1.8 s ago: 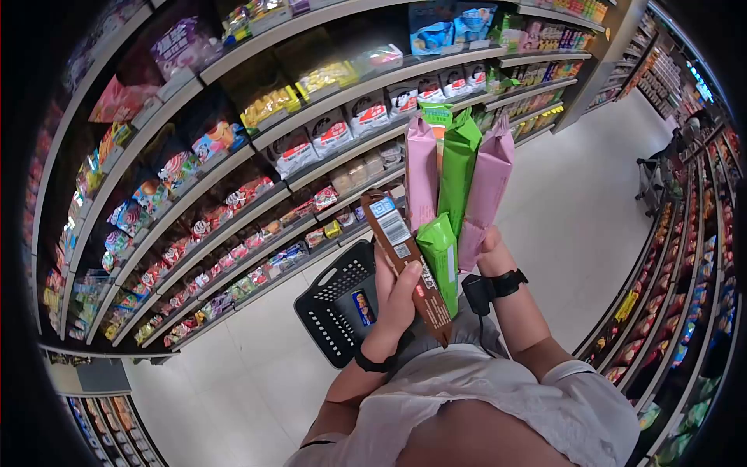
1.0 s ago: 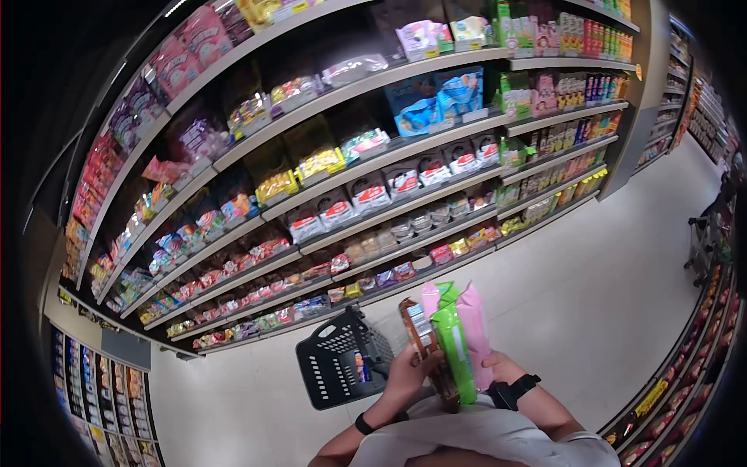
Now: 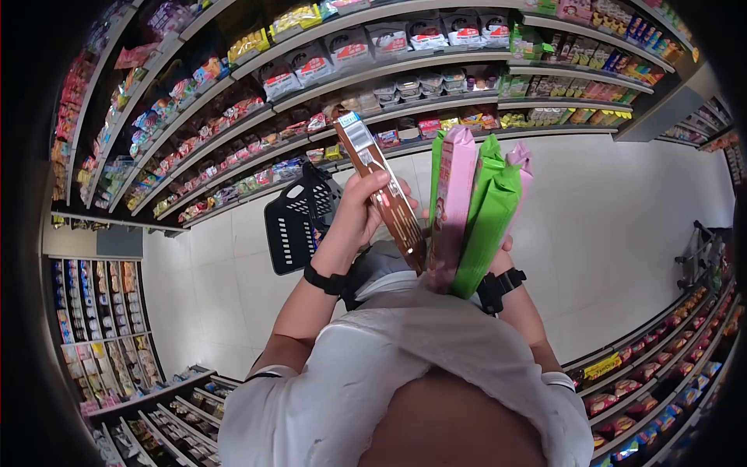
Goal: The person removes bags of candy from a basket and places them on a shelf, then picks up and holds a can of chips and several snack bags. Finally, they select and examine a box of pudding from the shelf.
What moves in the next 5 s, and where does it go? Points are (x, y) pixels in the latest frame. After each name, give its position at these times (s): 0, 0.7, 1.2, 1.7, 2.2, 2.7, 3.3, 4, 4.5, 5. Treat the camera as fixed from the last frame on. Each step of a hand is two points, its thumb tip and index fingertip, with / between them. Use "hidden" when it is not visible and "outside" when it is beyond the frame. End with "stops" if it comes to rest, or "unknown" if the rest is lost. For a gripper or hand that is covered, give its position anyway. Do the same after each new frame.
brown snack pack: (381, 189) (405, 128) (518, 103) (585, 67) (581, 50) (577, 42) (580, 39) (574, 43) (563, 43) (563, 43)
pink snack pack: (451, 208) (491, 188) (578, 139) (624, 86) (635, 78) (662, 104) hidden hidden hidden (673, 93)
pink snack pack: (519, 175) (538, 183) (606, 163) (651, 118) (660, 104) (679, 128) hidden hidden hidden hidden
green snack pack: (489, 231) (515, 213) (588, 172) (637, 117) (652, 108) (676, 133) hidden hidden hidden hidden
green snack pack: (437, 169) (475, 147) (570, 116) (632, 83) (635, 72) (657, 94) hidden hidden hidden hidden
green snack pack: (483, 173) (516, 157) (594, 137) (638, 102) (646, 91) (668, 115) hidden hidden hidden hidden
left hand: (382, 172)/(401, 176) (412, 116)/(416, 120) (519, 95)/(525, 105) (587, 69)/(588, 76) (574, 59)/(575, 47) (578, 47)/(571, 41) (583, 44)/(576, 36) (572, 37)/(567, 34) (637, 70)/(633, 72) (675, 100)/(665, 87)
right hand: (488, 215)/(437, 201) (513, 194)/(474, 196) (600, 178)/(569, 162) (641, 107)/(615, 97) (655, 94)/(633, 89) (675, 116)/(657, 110) unknown

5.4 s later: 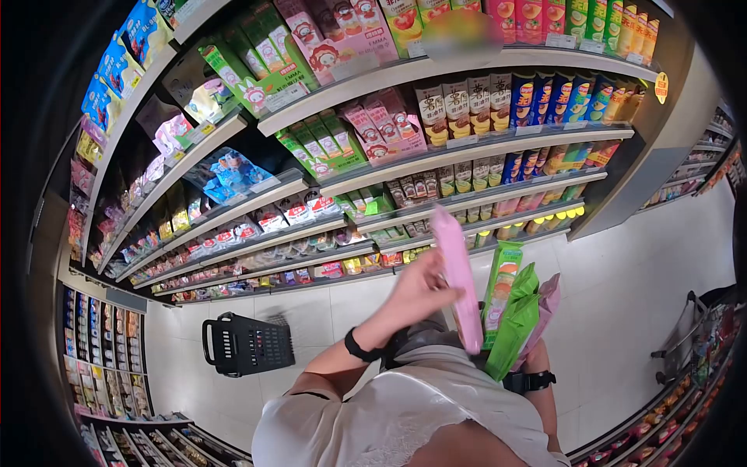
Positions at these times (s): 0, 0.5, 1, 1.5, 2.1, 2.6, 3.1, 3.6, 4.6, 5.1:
pink snack pack: (456, 280) (292, 81) (342, 11) (354, 11) (349, 8) stops
pink snack pack: hidden (549, 321) (549, 325) (546, 325) (517, 312) (511, 336) (467, 128) (254, 51) (316, 5) (315, 21)
green snack pack: hidden (521, 339) (520, 339) (519, 336) (492, 329) (465, 362) (456, 365) (464, 352) (483, 344) (485, 343)
green snack pack: hidden (510, 297) (513, 298) (512, 297) (499, 260) (474, 278) (445, 297) (448, 287) (477, 278) (479, 275)
green snack pack: hidden (536, 294) (539, 293) (539, 290) (504, 275) (492, 303) (476, 334) (479, 319) (503, 312) (502, 310)
left hand: (460, 290)/(454, 259) (320, 70)/(309, 71) (346, 16)/(328, 10) (360, 23)/(339, 27) (510, 211)/(515, 177) (507, 335)/(529, 306) (413, 143)/(427, 144) (244, 31)/(222, 28) outside outside

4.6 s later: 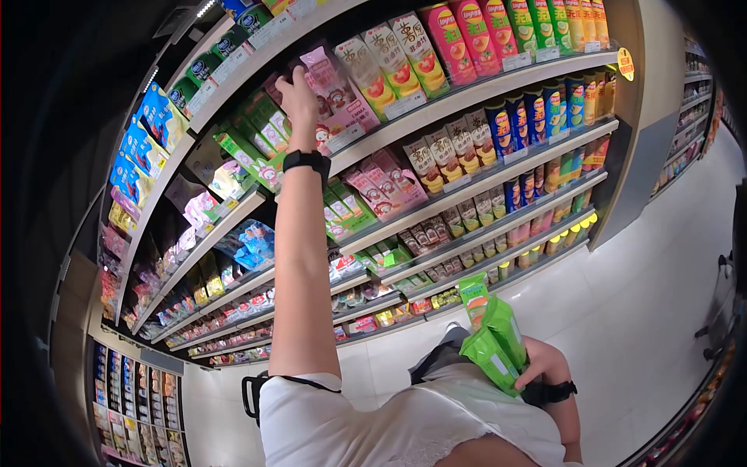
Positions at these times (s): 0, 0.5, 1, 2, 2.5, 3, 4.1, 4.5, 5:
green snack pack: (490, 360) (493, 359) (496, 357) (470, 309) (431, 285) (225, 158) (277, 129) stops
green snack pack: (475, 301) (478, 299) (483, 299) (511, 299) (491, 316) (491, 317) (476, 320) (488, 319) (487, 332)
green snack pack: (504, 328) (504, 327) (510, 326) (532, 306) (513, 313) (513, 316) (497, 319) (518, 317) (524, 323)
left hand: (306, 68)/(285, 78) (330, 75)/(286, 86) (334, 78)/(299, 63) (486, 314)/(484, 296) (421, 264)/(434, 267) (233, 160)/(227, 161) (278, 128)/(274, 134) (314, 148)/(288, 142) (481, 299)/(483, 286)
right hand: (516, 391)/(489, 348) (517, 390)/(492, 347) (519, 387)/(495, 346) (513, 343)/(508, 307) (504, 358)/(494, 318) (507, 357)/(495, 319) (493, 358)/(480, 322) (512, 356)/(495, 321) (530, 360)/(506, 339)

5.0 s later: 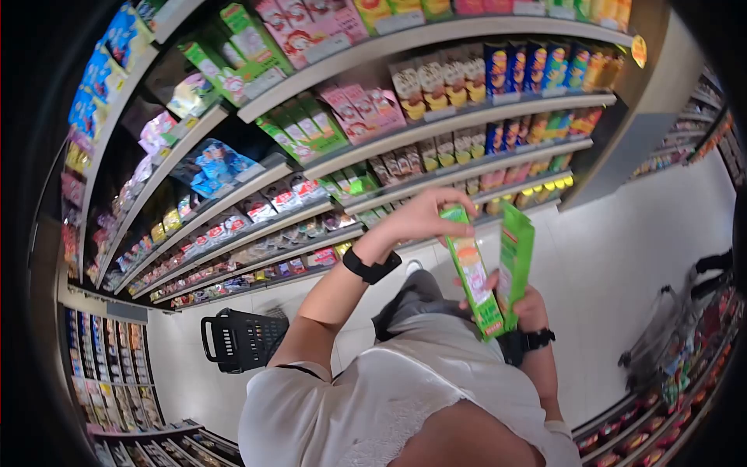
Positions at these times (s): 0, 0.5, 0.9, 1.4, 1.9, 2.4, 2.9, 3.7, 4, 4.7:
green snack pack: (472, 271) (413, 187) (179, 51) (220, 37) (237, 43) stops
green snack pack: (514, 266) (535, 253) (532, 260) (535, 269) (495, 242) (387, 130) (312, 115) (224, 6) (226, 28) (226, 37)
left hand: (468, 232)/(470, 219) (366, 243)/(393, 204) (214, 62)/(193, 61) (244, 43)/(225, 48) (254, 37)/(240, 61) (263, 59)/(232, 48) (248, 126)/(234, 95) (218, 87)/(210, 77) stops
right hand: (519, 308)/(492, 281) (535, 264)/(508, 240) (526, 278)/(504, 257) (526, 288)/(506, 267) (471, 266)/(454, 254) (342, 168)/(339, 153) (267, 140)/(273, 122) (188, 41)/(187, 20) (194, 56)/(192, 36) (196, 60)/(194, 30)

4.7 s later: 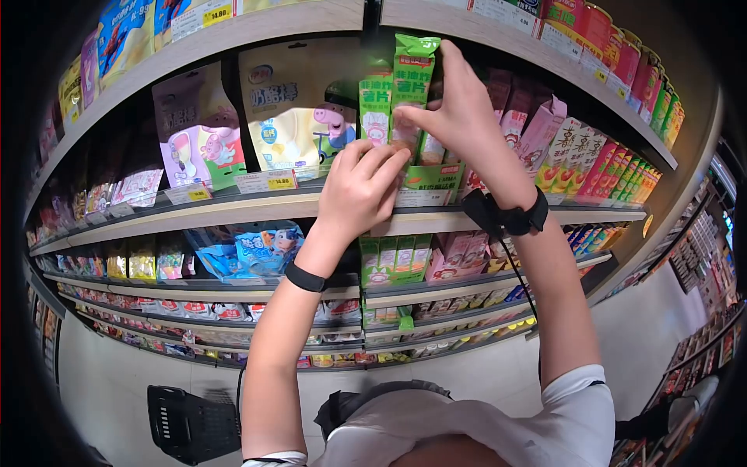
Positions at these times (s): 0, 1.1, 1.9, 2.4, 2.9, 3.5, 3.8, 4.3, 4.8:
green snack pack: (410, 99) (406, 134) stops
black shopping basket: (194, 425) (194, 425) (194, 425) (194, 425) (194, 425) (194, 425) (194, 425) (167, 418) (160, 410)
left hand: (391, 177)/(407, 151) (389, 182)/(400, 156) (341, 327)/(344, 320) (402, 414)/(406, 412) outside outside outside (154, 453)/(157, 455) (168, 421)/(171, 423)
right hand: (401, 110)/(430, 61) (422, 135)/(416, 94) (409, 384)/(405, 379) (406, 435)/(402, 428) outside outside outside/(159, 457) (144, 404)/(145, 388) (143, 395)/(149, 381)

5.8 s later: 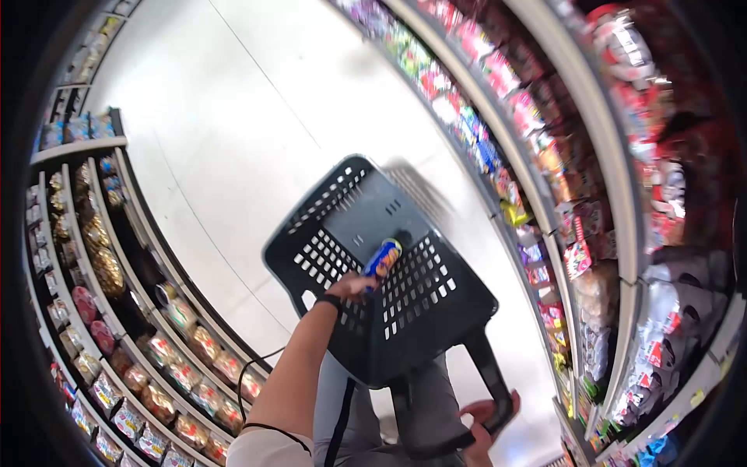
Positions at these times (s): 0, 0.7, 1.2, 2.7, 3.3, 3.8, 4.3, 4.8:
blue Lay's chip can: (381, 264) (442, 458) outside outside outside outside outside outside
black shopping basket: (378, 271) outside (357, 449) (515, 462) outside outside outside outside
left hand: (375, 284)/(369, 287) outside (427, 427)/(428, 404) (514, 449)/(517, 446) (537, 457)/(535, 455) (547, 466)/(544, 464) (552, 462)/(550, 460) outside
right hand: (474, 418)/(512, 388) outside outside outside outside outside outside outside

